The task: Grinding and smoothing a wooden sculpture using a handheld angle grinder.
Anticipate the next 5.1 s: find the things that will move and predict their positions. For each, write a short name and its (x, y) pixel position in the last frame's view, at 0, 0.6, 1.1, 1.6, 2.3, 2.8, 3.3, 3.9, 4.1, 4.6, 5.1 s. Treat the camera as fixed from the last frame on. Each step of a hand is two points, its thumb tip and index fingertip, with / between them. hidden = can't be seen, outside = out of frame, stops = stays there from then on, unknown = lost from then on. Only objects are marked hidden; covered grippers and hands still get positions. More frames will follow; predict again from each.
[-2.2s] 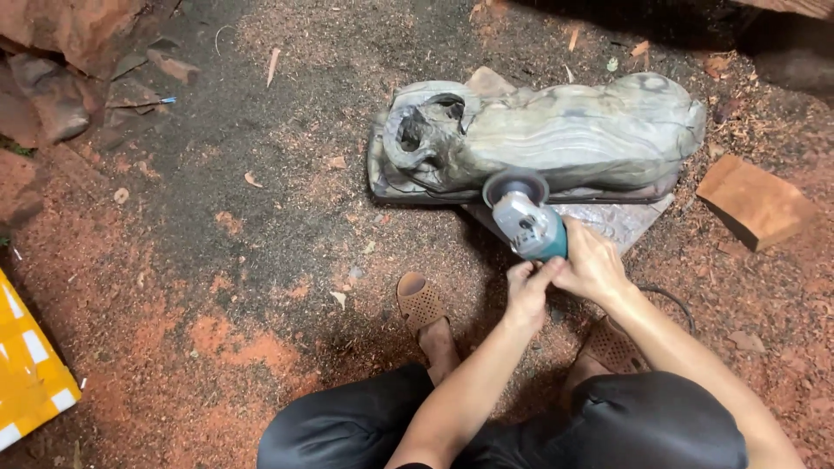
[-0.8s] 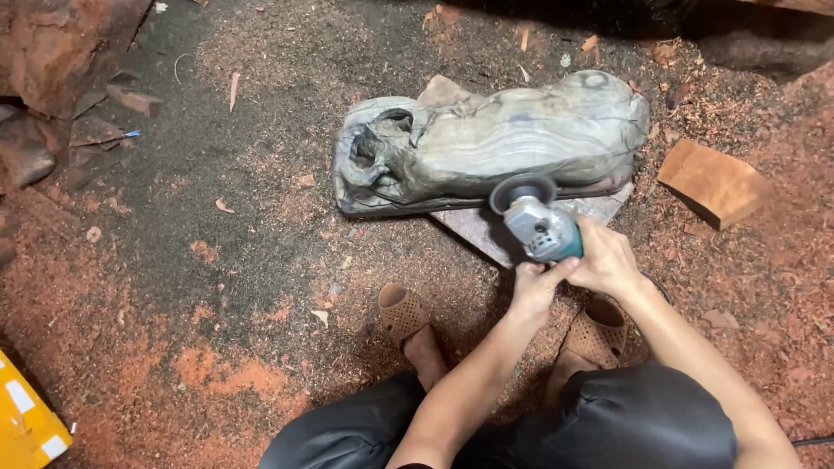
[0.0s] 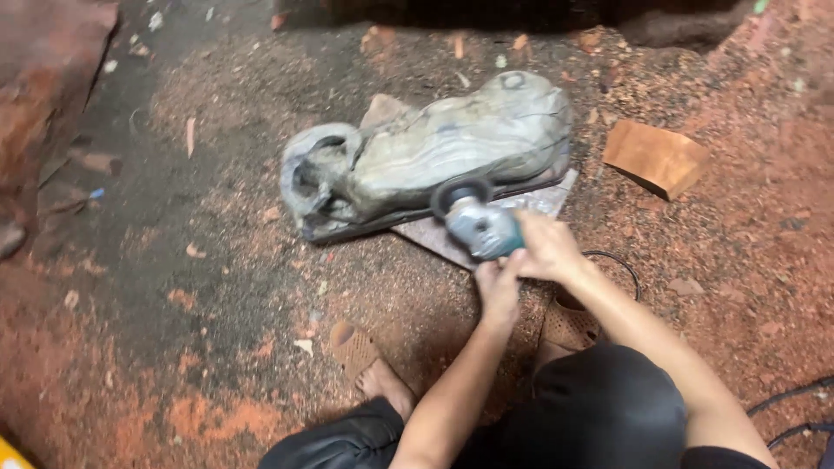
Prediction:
teal angle grinder: (491, 232) (492, 231) (593, 204) (537, 218) (558, 223) (550, 199) (424, 199) (447, 200) (435, 205) (454, 195) (475, 193)
left hand: (527, 240)/(516, 254) (528, 239)/(511, 244) (589, 245)/(564, 240) (552, 250)/(531, 253) (556, 282)/(539, 238) (570, 274)/(551, 251) (458, 257)/(423, 217) (469, 269)/(440, 226) (465, 271)/(431, 228) (482, 269)/(455, 231) (503, 268)/(474, 221)
right hand: (505, 250)/(510, 210) (507, 246)/(513, 213) (554, 233)/(591, 205) (512, 251)/(537, 219) (523, 242)/(547, 219) (542, 235)/(554, 182) (435, 212)/(456, 198) (463, 216)/(475, 188) (454, 223)/(466, 196) (468, 216)/(481, 184) (482, 214)/(502, 173)

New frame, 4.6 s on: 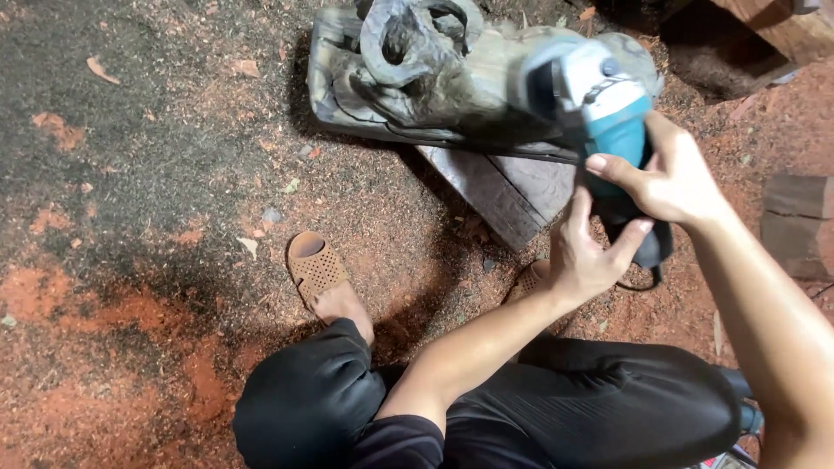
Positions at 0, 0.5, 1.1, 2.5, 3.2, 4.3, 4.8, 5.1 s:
teal angle grinder: (612, 137) (626, 145) (621, 137) (650, 174) (670, 192) (694, 196) (689, 198) (681, 201)
left hand: (642, 222)/(607, 174) (651, 229)/(618, 173) (654, 220)/(625, 172) (680, 261)/(662, 218) (691, 278)/(660, 230) (684, 279)/(658, 211) (674, 278)/(649, 212) (667, 270)/(638, 211)
right hand: (599, 167)/(618, 140) (608, 171)/(640, 138) (605, 167)/(630, 137) (624, 200)/(649, 173) (640, 205)/(663, 193) (673, 204)/(679, 210) (674, 201)/(673, 208) (679, 196)/(674, 207)

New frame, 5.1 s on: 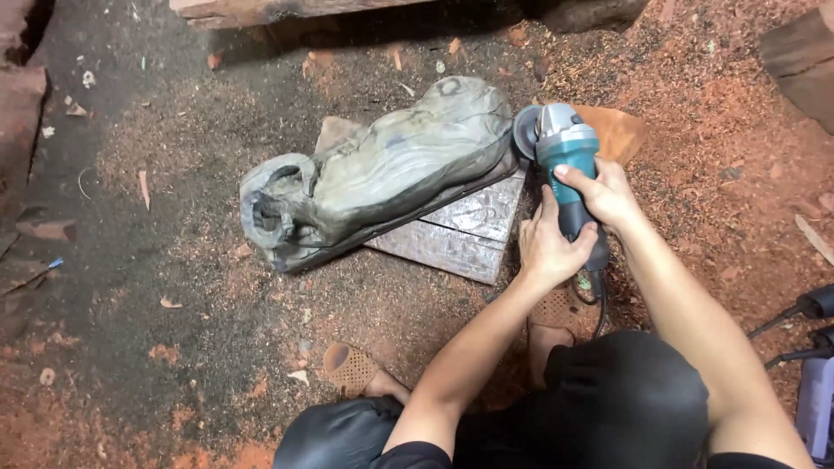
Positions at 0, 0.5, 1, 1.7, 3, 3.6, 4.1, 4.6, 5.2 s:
teal angle grinder: (568, 167) (573, 160) (535, 142) (511, 133) (464, 132) (447, 137) (425, 137) (458, 144) (388, 221)
left hand: (591, 231)/(547, 189) (596, 226)/(551, 183) (574, 214)/(533, 174) (553, 195)/(518, 161) (498, 189)/(464, 165) (484, 193)/(446, 167) (456, 190)/(448, 170) (476, 231)/(456, 206) (404, 240)/(416, 242)
right hand: (557, 166)/(566, 174) (558, 162)/(563, 170) (514, 161)/(543, 150) (498, 155)/(531, 143) (460, 140)/(488, 145) (440, 152)/(468, 151) (428, 148)/(453, 145) (471, 181)/(483, 158) (415, 248)/(421, 215)

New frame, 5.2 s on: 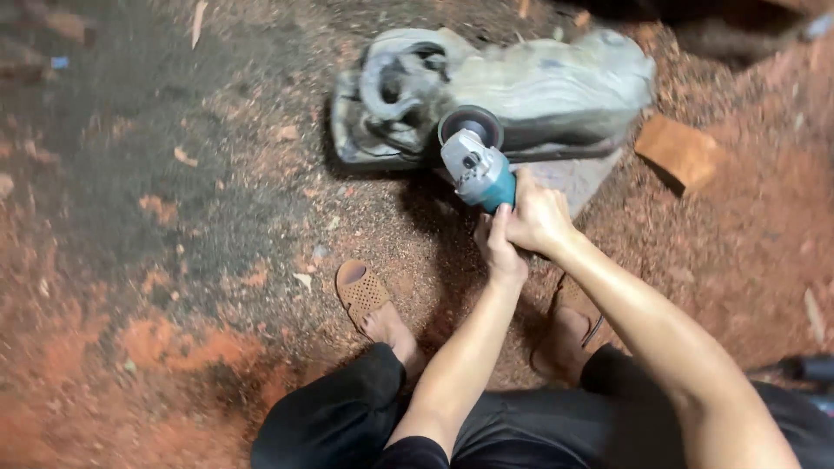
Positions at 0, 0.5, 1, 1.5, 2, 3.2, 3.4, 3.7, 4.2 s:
teal angle grinder: (485, 176) (572, 184) (597, 171) (678, 174) (684, 147) (489, 73) (490, 76) (495, 78) (500, 79)
left hand: (506, 199)/(507, 207) (602, 223)/(569, 209) (631, 206)/(604, 206) (515, 188)/(513, 187) (441, 154)/(368, 147) (490, 119)/(504, 114) (497, 119)/(505, 119) (502, 121)/(509, 128) (510, 124)/(513, 134)
right hand: (501, 213)/(515, 182) (557, 214)/(584, 188) (599, 212)/(605, 181) (678, 182)/(666, 159) (700, 142)/(681, 121) (501, 116)/(538, 67) (508, 116)/(541, 71) (504, 122)/(554, 72) (512, 117)/(558, 63)

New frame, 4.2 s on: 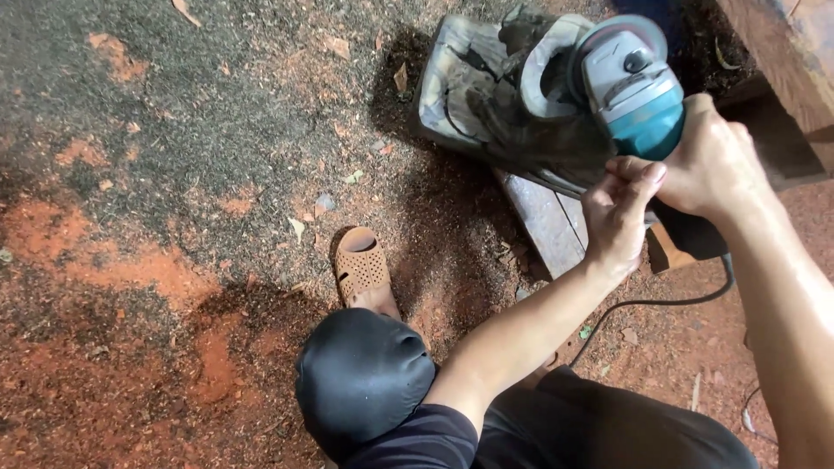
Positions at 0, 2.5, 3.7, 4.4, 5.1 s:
teal angle grinder: (644, 120) (706, 356) (655, 292) (679, 312) (515, 183)
grey wooden buffalo sculpture: (545, 104) (545, 104) (481, 91) (531, 101) (531, 101)
left hand: (656, 174)/(648, 185) (378, 129)/(366, 138) (416, 85)/(364, 67) (572, 237)/(589, 227) (554, 217)/(539, 223)
right hand: (623, 161)/(693, 128) (729, 365)/(735, 331) (643, 292)/(651, 285) (663, 304)/(685, 301) (512, 223)/(528, 185)

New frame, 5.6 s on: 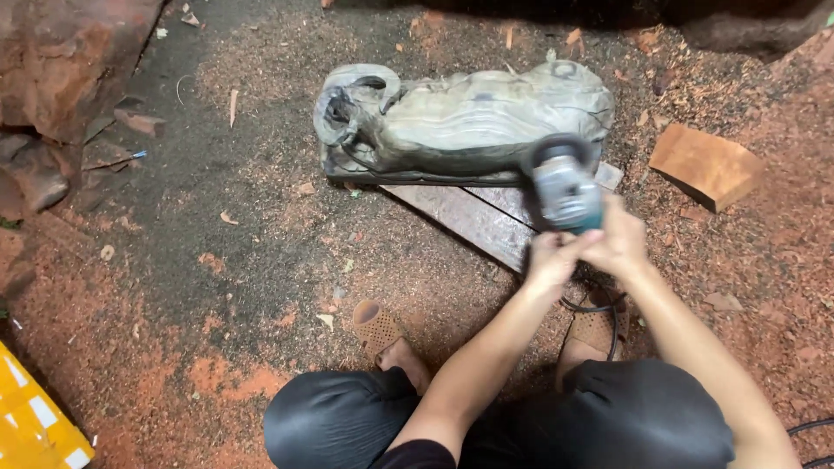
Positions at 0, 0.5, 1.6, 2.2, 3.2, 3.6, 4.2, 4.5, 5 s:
teal angle grinder: (569, 199) (539, 161) (516, 174) (553, 187) (586, 199) (652, 189) (628, 189) (632, 192) (633, 177)
left hand: (603, 228)/(586, 245) (564, 245)/(552, 198) (560, 240)/(540, 208) (597, 253)/(579, 232) (627, 271)/(605, 237) (644, 263)/(625, 203) (628, 263)/(601, 203) (618, 265)/(596, 207) (627, 250)/(601, 196)
right hand: (573, 228)/(595, 195) (533, 197)/(550, 157) (512, 202)/(535, 159) (533, 216)/(572, 174) (571, 227)/(601, 187) (619, 203)/(645, 191) (603, 206)/(616, 191) (615, 201)/(618, 200) (628, 175)/(622, 178)

